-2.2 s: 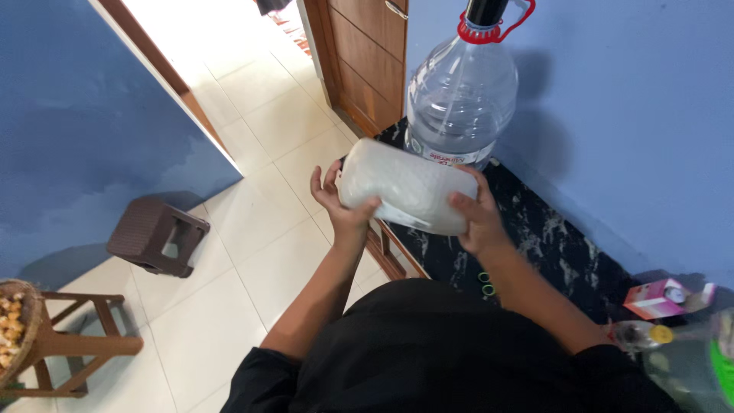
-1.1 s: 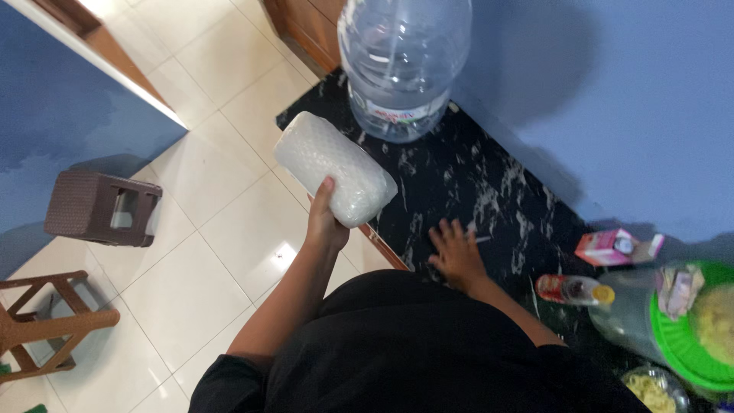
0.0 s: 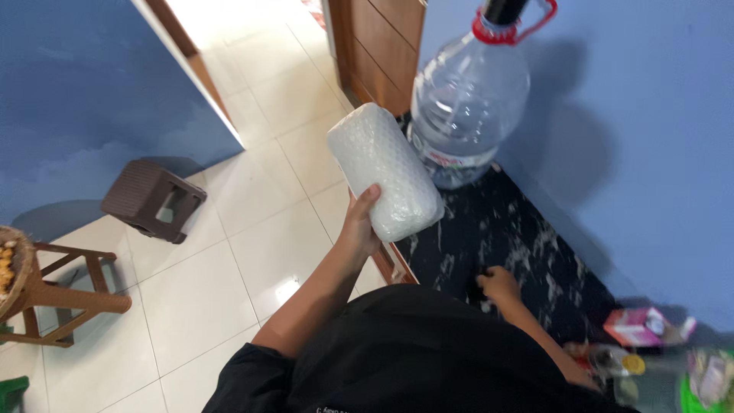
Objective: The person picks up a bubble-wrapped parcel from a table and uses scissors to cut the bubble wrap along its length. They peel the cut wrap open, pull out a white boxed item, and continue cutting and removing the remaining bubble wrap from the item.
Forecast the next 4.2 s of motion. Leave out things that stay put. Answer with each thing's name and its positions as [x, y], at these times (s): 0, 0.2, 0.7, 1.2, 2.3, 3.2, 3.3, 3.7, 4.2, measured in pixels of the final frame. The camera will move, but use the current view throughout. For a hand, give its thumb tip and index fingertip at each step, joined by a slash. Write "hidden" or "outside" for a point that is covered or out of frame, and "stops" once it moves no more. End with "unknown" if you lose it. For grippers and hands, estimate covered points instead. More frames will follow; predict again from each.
bubble-wrapped parcel: [385, 171] [372, 152] [362, 141] [352, 142] [368, 146] [368, 145] [370, 144] [377, 137] [376, 142]
black-handled scissors: [482, 282] [483, 220] [443, 228] [448, 230] [468, 236] [447, 239] [443, 238] [438, 233] [443, 239]
left hand: [374, 189]/[382, 170] [358, 167]/[373, 152] [347, 152]/[356, 141] [349, 160]/[333, 140] [364, 165]/[348, 147] [352, 165]/[369, 151] [353, 162]/[373, 150] [359, 154]/[371, 142] [375, 188]/[372, 146]
right hand: [478, 276]/[483, 277] [478, 228]/[478, 213] [441, 240]/[460, 200] [451, 247]/[463, 226] [453, 252]/[472, 240] [431, 252]/[429, 253] [428, 248]/[424, 252] [417, 244]/[419, 246] [412, 263]/[421, 261]

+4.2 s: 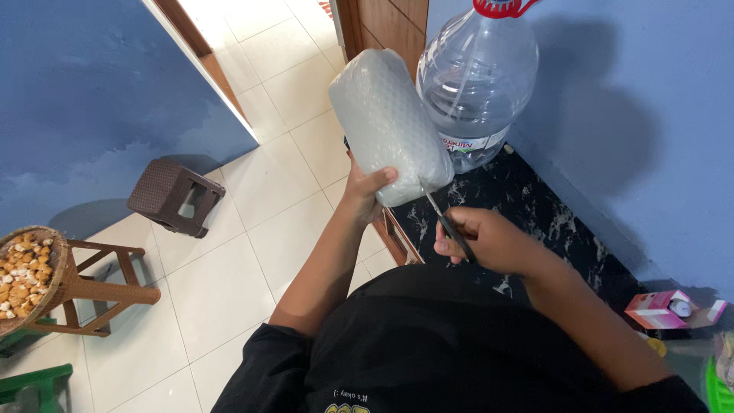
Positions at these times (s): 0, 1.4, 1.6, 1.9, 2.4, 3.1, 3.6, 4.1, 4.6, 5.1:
bubble-wrapped parcel: [390, 126] [326, 138] [297, 144] [258, 147] [242, 161] [224, 155] [228, 164] [234, 184] [229, 180] [219, 168]
black-handled scissors: [445, 221] [393, 215] [370, 212] [346, 213] [328, 226] [330, 214] [324, 217] [329, 226] [332, 225] [324, 218]
left hand: [391, 173]/[386, 131] [334, 184]/[325, 142] [309, 188]/[296, 148] [274, 191]/[259, 152] [260, 209]/[246, 164] [250, 200]/[218, 162] [255, 205]/[232, 171] [257, 221]/[234, 196] [258, 221]/[231, 192] [256, 214]/[239, 176]
right hand: [431, 247]/[440, 245] [388, 241]/[394, 240] [362, 238]/[369, 234] [336, 236]/[351, 232] [317, 254]/[322, 238] [325, 242]/[330, 226] [317, 241]/[327, 233] [327, 251]/[335, 241] [332, 255]/[342, 245] [319, 247]/[329, 233]

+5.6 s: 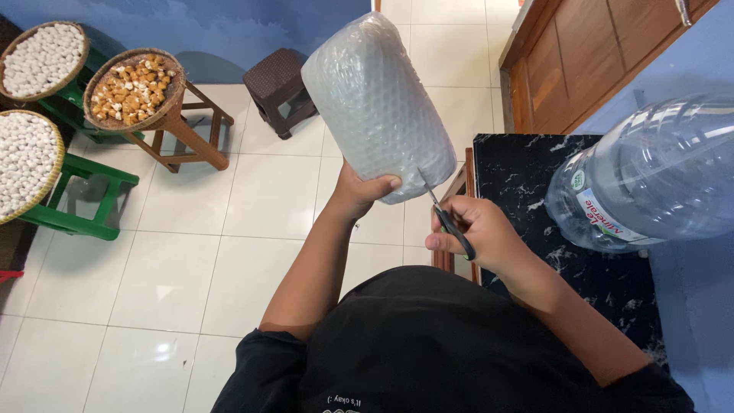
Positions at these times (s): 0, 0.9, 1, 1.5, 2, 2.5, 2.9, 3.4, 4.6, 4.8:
bubble-wrapped parcel: [378, 108] [427, 140] [442, 153] [497, 217] [507, 247] [507, 252] [509, 259] [500, 251] stops
black-handled scissors: [444, 216] [474, 189] [484, 192] [533, 236] [521, 249] [514, 274] [514, 327] [491, 309] [484, 298] [479, 295]
left hand: [395, 183]/[390, 130] [429, 183]/[405, 141] [444, 188]/[424, 149] [494, 228]/[491, 214] [498, 254]/[491, 249] [493, 272]/[489, 269] [497, 286]/[495, 283] [488, 277]/[483, 273] [483, 271]/[480, 269] [481, 271]/[479, 267]
right hand: [426, 242]/[435, 232] [467, 197]/[481, 176] [480, 196]/[488, 183] [524, 234]/[535, 224] [510, 252]/[521, 242] [507, 280]/[521, 270] [494, 325]/[502, 330] [473, 312]/[476, 318] [466, 297]/[468, 301] [461, 296]/[467, 300]

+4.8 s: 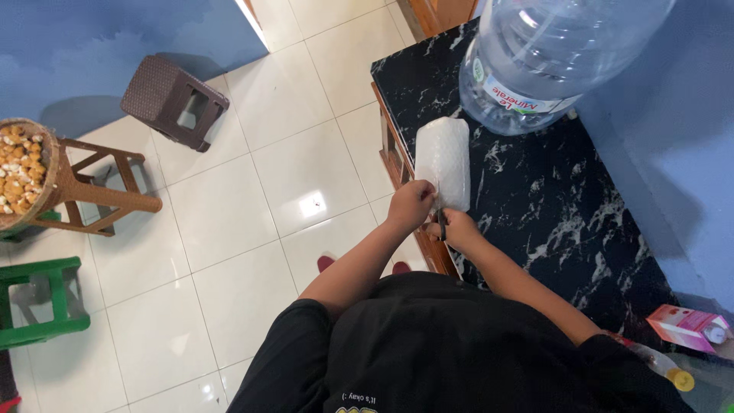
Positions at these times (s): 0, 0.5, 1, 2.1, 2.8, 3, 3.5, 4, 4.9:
black-handled scissors: [440, 219] [443, 216] [451, 214] [442, 206] [448, 208] [449, 206] [448, 203] [448, 204] [450, 209]
left hand: [433, 196]/[430, 192] [434, 195]/[430, 194] [441, 184]/[435, 181] [437, 184]/[437, 189] [444, 180]/[436, 179] [440, 179]/[435, 181] [437, 182]/[434, 185] [439, 179]/[433, 174] [431, 173]/[427, 176]
right hand: [424, 227]/[432, 228] [426, 221]/[434, 228] [432, 217]/[438, 223] [426, 210]/[433, 223] [430, 210]/[434, 221] [433, 205]/[438, 220] [434, 194]/[436, 210] [428, 204]/[434, 213] [432, 207]/[441, 221]

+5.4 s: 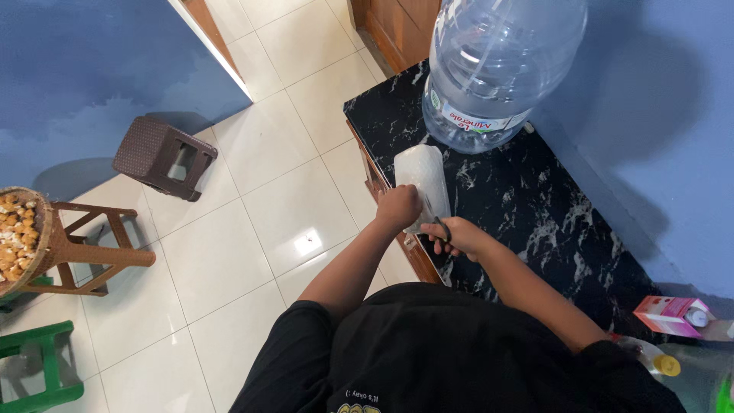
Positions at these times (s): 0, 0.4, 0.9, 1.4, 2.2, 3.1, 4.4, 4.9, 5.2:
bubble-wrapped parcel: [422, 188] [421, 188] [421, 190] [420, 192] [421, 191] [420, 192] [430, 215] stops
black-handled scissors: [439, 224] [429, 219] [428, 219] [431, 220] [428, 214] [434, 209] [438, 230] [434, 223] [435, 221]
right hand: [422, 224]/[433, 240] [413, 215]/[422, 233] [414, 215]/[421, 232] [412, 224]/[422, 235] [414, 213]/[419, 227] [416, 208]/[425, 222] [424, 230]/[433, 246] [417, 219]/[430, 240] [418, 220]/[431, 237]

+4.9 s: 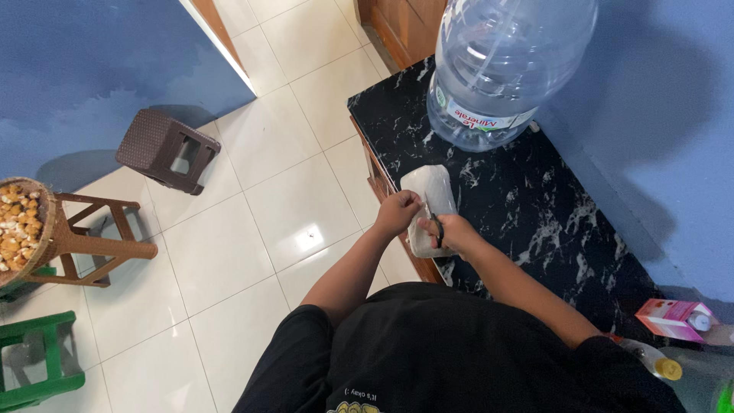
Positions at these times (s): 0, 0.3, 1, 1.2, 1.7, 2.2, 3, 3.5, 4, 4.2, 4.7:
black-handled scissors: [436, 223] [437, 221] [439, 215] [438, 214] [439, 208] [436, 210] [447, 200] [463, 205] [475, 227] stops
left hand: [422, 202]/[420, 203] [424, 200]/[421, 201] [422, 201]/[423, 200] [426, 200]/[427, 201] [430, 199]/[418, 187] [421, 186]/[416, 188] [433, 193]/[432, 194] [440, 188]/[440, 190] [446, 196]/[450, 190] [450, 210]/[452, 195] [447, 203]/[449, 203]
right hand: [420, 218]/[431, 239] [420, 219]/[433, 236] [424, 208]/[434, 227] [423, 207]/[432, 225] [426, 201]/[431, 221] [422, 201]/[430, 221] [434, 191]/[441, 212] [451, 195]/[452, 214] [465, 215]/[464, 238] [464, 220]/[465, 241] [464, 221]/[464, 245]

